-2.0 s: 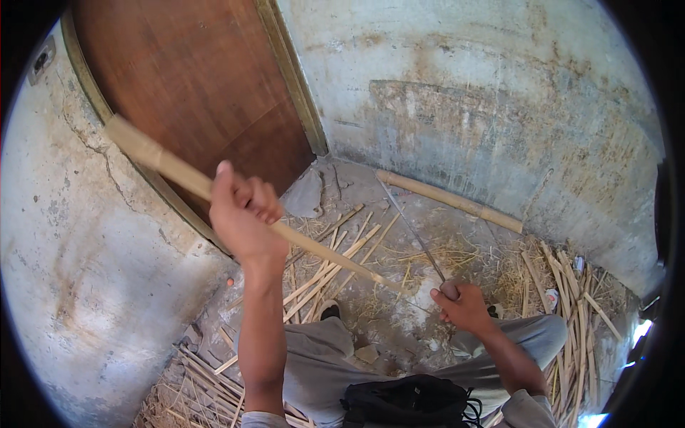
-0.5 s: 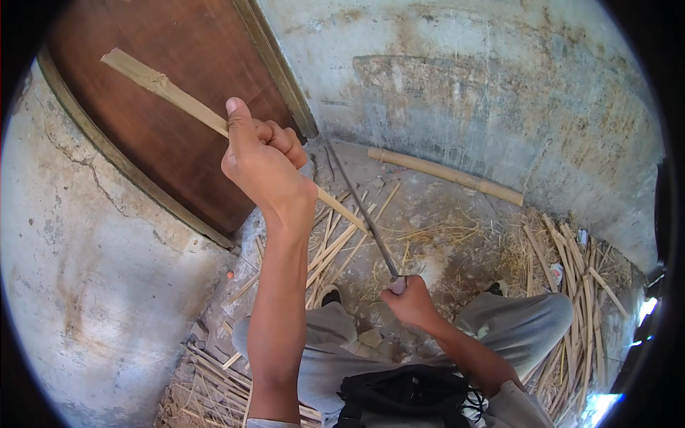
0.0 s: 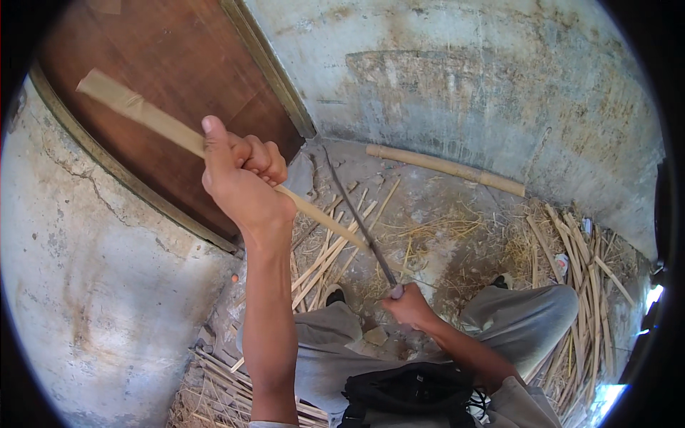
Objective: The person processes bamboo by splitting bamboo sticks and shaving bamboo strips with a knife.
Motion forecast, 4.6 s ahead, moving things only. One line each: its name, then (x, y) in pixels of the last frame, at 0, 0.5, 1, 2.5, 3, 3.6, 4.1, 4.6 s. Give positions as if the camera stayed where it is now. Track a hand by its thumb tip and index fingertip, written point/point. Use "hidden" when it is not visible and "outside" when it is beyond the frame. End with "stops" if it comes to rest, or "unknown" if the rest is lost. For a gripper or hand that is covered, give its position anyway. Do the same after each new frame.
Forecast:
long knife with wooden handle: (367, 235) (380, 249) (388, 263) (401, 276) (429, 288) (377, 219) (410, 269) (387, 256)
long green-backed bamboo strip: (273, 187) (264, 193) (251, 210) (249, 216) (259, 213) (280, 158) (299, 181) (271, 193)
left hand: (203, 122)/(231, 173) (195, 132)/(224, 180) (179, 152)/(207, 196) (183, 155)/(207, 199) (183, 151)/(206, 196) (212, 98)/(261, 107) (224, 104)/(276, 124) (190, 134)/(233, 147)
right hand: (382, 298)/(390, 304) (387, 305)/(393, 309) (398, 309)/(404, 311) (411, 308)/(417, 309) (434, 315)/(439, 312) (389, 278)/(401, 284) (414, 307)/(421, 309) (397, 308)/(402, 311)

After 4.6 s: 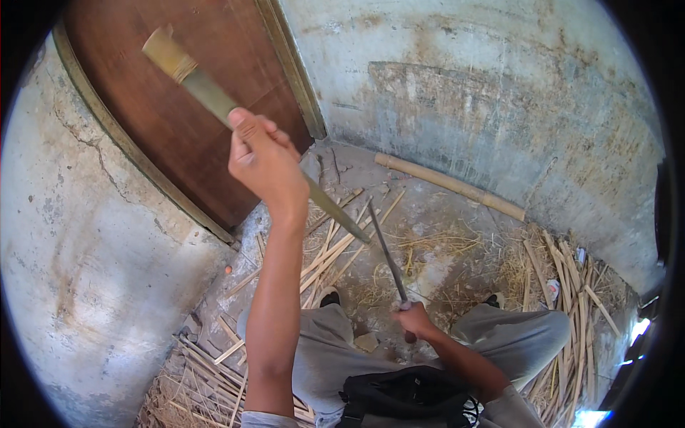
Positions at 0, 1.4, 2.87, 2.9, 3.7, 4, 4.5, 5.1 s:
long knife with wooden handle: (391, 263) (479, 245) (492, 259) (493, 258) (408, 229) (429, 210) (417, 209) (454, 197)
long green-backed bamboo strip: (305, 184) (331, 228) (303, 240) (304, 240) (324, 267) (350, 242) (333, 245) (370, 217)
left hand: (231, 111)/(271, 132) (198, 238)/(216, 228) (182, 251)/(191, 249) (182, 251)/(191, 249) (207, 235)/(219, 230) (319, 242)/(324, 239) (395, 274)/(396, 277) (352, 257)/(353, 261)
right hand: (395, 316)/(400, 319) (468, 276)/(470, 282) (471, 276)/(471, 283) (471, 276)/(472, 282) (423, 291)/(440, 284) (422, 276)/(439, 273) (407, 280)/(425, 279) (436, 261)/(452, 261)

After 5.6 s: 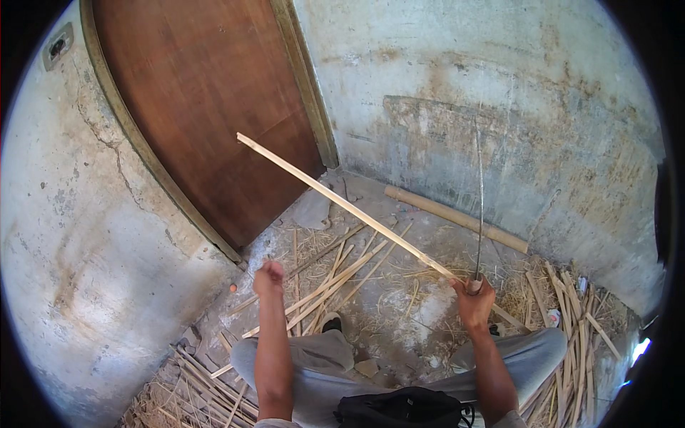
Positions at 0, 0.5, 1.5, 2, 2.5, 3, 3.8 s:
long knife with wooden handle: (481, 219) (495, 204) (522, 234) (505, 246) (548, 248) (571, 245) (489, 265)
long green-backed bamboo strip: (391, 235) (401, 211) (507, 198) (494, 225) (528, 224) (545, 225) (454, 252)
left hand: (265, 261)/(269, 261) (190, 285)/(196, 281) (438, 328)/(427, 298) (351, 278)/(392, 268) (341, 290)/(351, 295) (327, 288)/(335, 289) (327, 251)/(354, 227)
right hand: (455, 282)/(468, 287) (463, 269)/(473, 275) (474, 224)/(479, 225) (456, 233)/(461, 231) (517, 217)/(516, 216) (548, 215)/(545, 212) (457, 249)/(452, 245)

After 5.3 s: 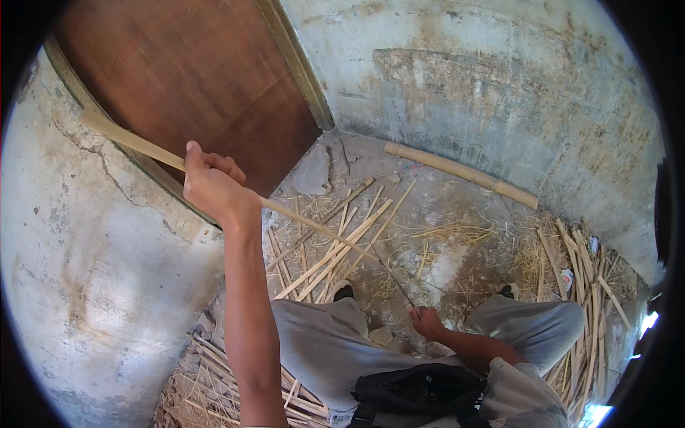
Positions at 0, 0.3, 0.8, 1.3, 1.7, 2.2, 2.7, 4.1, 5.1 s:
long knife with wooden handle: (399, 287) (397, 289) (397, 287) (400, 283) (414, 300) (367, 253) (358, 220) (378, 227) (362, 233)
long green-backed bamboo strip: (262, 202) (265, 192) (266, 197) (270, 191) (267, 194) (266, 193) (292, 163) (327, 156) (296, 171)
left hand: (190, 142)/(209, 168) (200, 131)/(211, 158) (199, 136)/(210, 165) (211, 132)/(221, 160) (199, 136)/(214, 165) (207, 132)/(216, 165) (245, 108)/(267, 143) (290, 96)/(310, 134) (254, 93)/(277, 126)
right hand: (410, 311)/(419, 316) (400, 309)/(412, 315) (403, 309)/(412, 311) (414, 317)/(419, 318) (421, 325)/(426, 324) (384, 305)/(395, 312) (370, 280)/(385, 287) (385, 277)/(394, 280) (375, 293)/(382, 297)

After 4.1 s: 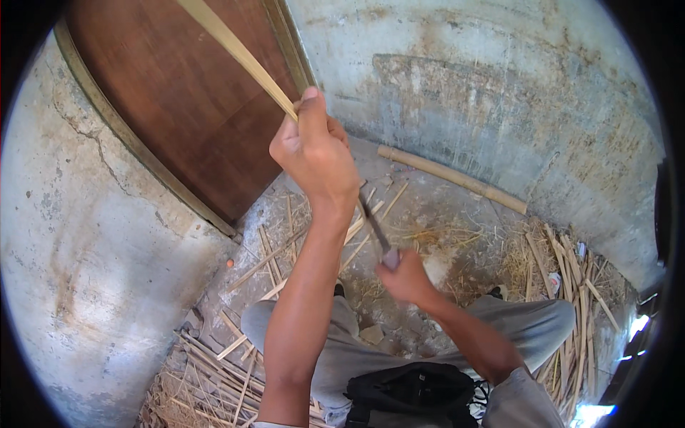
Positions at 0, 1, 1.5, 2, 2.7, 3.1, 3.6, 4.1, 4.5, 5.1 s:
long knife with wooden handle: (374, 225) (355, 233) (348, 243) (390, 286) (533, 203) (538, 227) (540, 225) (521, 241) (513, 239) (613, 329)
long green-backed bamboo strip: (326, 155) (297, 167) (277, 178) (269, 181) (214, 251) (229, 252) (306, 280) stops
left hand: (310, 90)/(325, 126) (272, 86)/(291, 119) (233, 108)/(237, 145) (228, 114)/(234, 153) (97, 305)/(105, 308) (135, 333)/(139, 333) (205, 311)/(208, 304) (330, 255)/(321, 260) (338, 269)/(333, 265) (314, 290)/(308, 282)
right hand: (380, 272)/(388, 276) (368, 291)/(374, 295) (365, 300)/(372, 302) (399, 316)/(404, 322) (525, 245)/(526, 249) (532, 251)/(530, 254) (532, 246)/(531, 248) (519, 256)/(522, 258) (512, 262)/(514, 266) (580, 331)/(591, 329)

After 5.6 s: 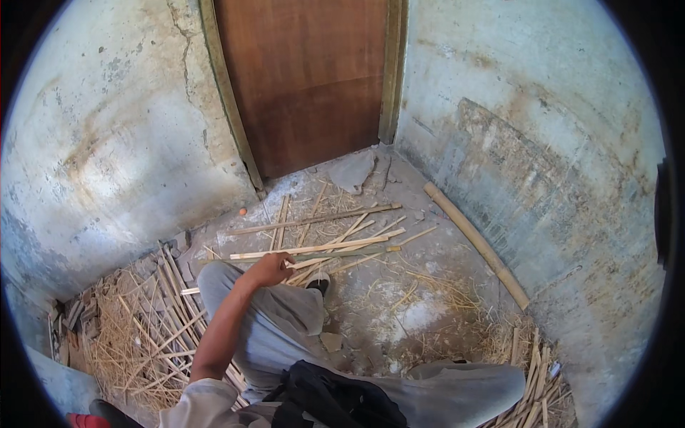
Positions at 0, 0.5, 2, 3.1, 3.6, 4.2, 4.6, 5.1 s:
long knife with wooden handle: hidden hidden (551, 309) (441, 298) (475, 267) (425, 220) (403, 238) (385, 260)
tan bamboo strip: hidden hidden (547, 239) (345, 236) (363, 224) (396, 215) (398, 218) (392, 228)
left hand: (293, 273)/(291, 264) (297, 272)/(293, 261) (383, 244)/(390, 223) (290, 175)/(290, 174) (356, 156)/(351, 147) (397, 165)/(391, 157) (377, 130)/(391, 167) (360, 137)/(377, 175)
right hand: (491, 420)/outside (492, 421)/outside (553, 368)/(559, 370) (481, 327)/(483, 319) (460, 320)/(460, 328) (409, 274)/(401, 292) (386, 294)/(392, 308) (374, 312)/(378, 321)

